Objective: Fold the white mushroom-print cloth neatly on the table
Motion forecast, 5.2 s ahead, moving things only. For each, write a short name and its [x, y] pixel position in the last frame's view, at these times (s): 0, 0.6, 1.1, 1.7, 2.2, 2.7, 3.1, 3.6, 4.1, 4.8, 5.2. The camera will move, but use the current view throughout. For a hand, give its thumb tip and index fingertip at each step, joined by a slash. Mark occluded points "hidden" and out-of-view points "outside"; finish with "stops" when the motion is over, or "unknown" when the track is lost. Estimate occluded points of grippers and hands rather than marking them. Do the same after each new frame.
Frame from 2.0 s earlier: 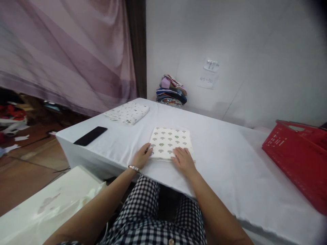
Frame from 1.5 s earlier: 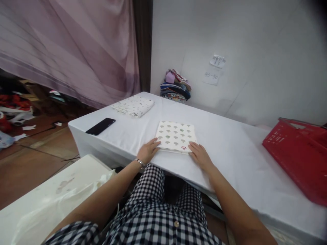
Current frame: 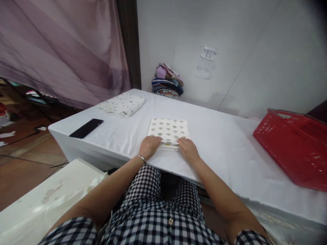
white mushroom-print cloth: [169, 133] [169, 133] [169, 133] [167, 136] [167, 135] [168, 138] [168, 138] [171, 138] [171, 137] [179, 136] [179, 136]
left hand: [161, 142]/[163, 140] [162, 148]/[165, 141] [156, 146]/[166, 141] [154, 149]/[165, 144] [167, 158]/[170, 148] [166, 150]/[166, 142] [166, 156]/[169, 145] [153, 139]/[160, 134] [155, 145]/[153, 141] [162, 140]/[157, 135] [160, 142]/[158, 147]
right hand: [180, 145]/[176, 141] [181, 149]/[176, 143] [187, 149]/[179, 143] [185, 154]/[178, 149] [170, 150]/[168, 143] [174, 132]/[176, 126] [182, 127]/[183, 126] [192, 142]/[194, 145] [185, 136]/[188, 132] [194, 141]/[197, 138] [198, 140]/[200, 137]

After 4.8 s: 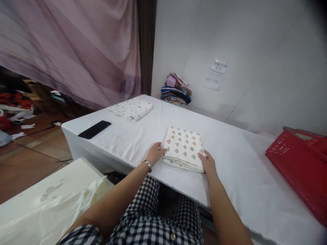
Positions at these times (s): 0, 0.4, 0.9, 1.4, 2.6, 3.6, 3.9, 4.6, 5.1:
left hand: [165, 149]/[161, 143] [163, 152]/[161, 156] [164, 153]/[161, 157] [161, 154]/[162, 146] [177, 156]/[177, 157] [177, 154]/[176, 157] [178, 158]/[181, 155] [187, 161]/[189, 163] [187, 161]/[189, 161]
right hand: [199, 154]/[203, 151] [203, 153]/[205, 150] [200, 159]/[201, 152] [189, 164]/[188, 159] [192, 162]/[189, 159] [195, 161]/[191, 159] [196, 165]/[192, 162] [197, 164]/[193, 161] [205, 166]/[204, 162]

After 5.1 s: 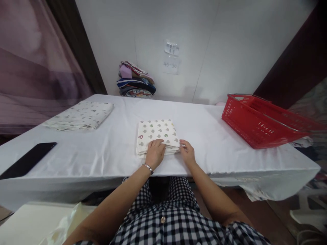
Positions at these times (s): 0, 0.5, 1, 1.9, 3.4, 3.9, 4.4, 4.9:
left hand: [164, 148]/[166, 148] [177, 146]/[177, 147] [174, 148]/[177, 147] [175, 151]/[175, 147] [175, 150]/[177, 147] [176, 150]/[177, 147] [170, 149]/[170, 146] [171, 148]/[171, 147]
right hand: [181, 146]/[179, 143] [180, 147]/[177, 143] [181, 148]/[180, 146] [181, 148]/[178, 147] [179, 152]/[178, 148] stops

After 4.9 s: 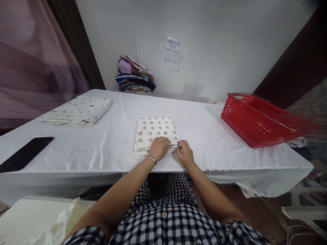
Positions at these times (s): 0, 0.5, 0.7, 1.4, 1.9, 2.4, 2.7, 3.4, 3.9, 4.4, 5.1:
left hand: [171, 145]/[171, 144] [170, 144]/[169, 146] [171, 145]/[170, 145] [170, 144]/[169, 146] [170, 144]/[170, 144] [173, 147]/[173, 147] [172, 146]/[172, 147] [170, 148]/[170, 146] [165, 147]/[164, 146] [162, 146]/[162, 148] [152, 139]/[152, 133]
right hand: [179, 148]/[177, 143] [176, 146]/[175, 142] [175, 147]/[175, 142] [178, 146]/[176, 141] [176, 146]/[174, 143] [178, 146]/[175, 144] [178, 147]/[175, 146] [177, 147]/[174, 145] [177, 147]/[173, 144] [173, 149]/[170, 145] [156, 144]/[154, 137]

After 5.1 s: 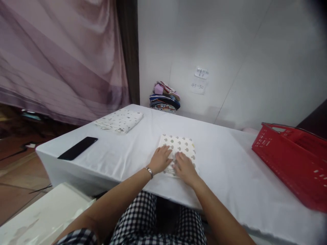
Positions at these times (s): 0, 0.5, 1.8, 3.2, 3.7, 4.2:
white mushroom-print cloth: [176, 152] [176, 154] [176, 156] [181, 149] [180, 147] [181, 145]
left hand: [171, 158]/[172, 152] [170, 162]/[171, 155] [157, 159]/[156, 155] [159, 142]/[161, 138] [160, 146]/[163, 142] [165, 149]/[168, 147]
right hand: [174, 165]/[173, 157] [172, 150]/[173, 141] [190, 162]/[195, 153] [177, 171]/[175, 162] [190, 170]/[188, 161] [183, 161]/[180, 157]

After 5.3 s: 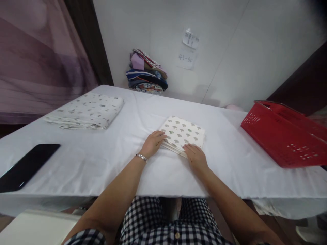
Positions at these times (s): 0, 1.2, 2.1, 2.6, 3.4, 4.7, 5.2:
left hand: [163, 139]/[168, 137] [170, 147]/[177, 145] [172, 149]/[177, 146] [172, 149]/[177, 146] [172, 149]/[177, 146] [158, 138]/[161, 133] [162, 139]/[161, 143]
right hand: [188, 151]/[183, 146] [179, 146]/[177, 139] [173, 129]/[173, 123] [163, 124]/[164, 119] [192, 126]/[193, 126] [179, 151]/[177, 141] [174, 169]/[169, 159]

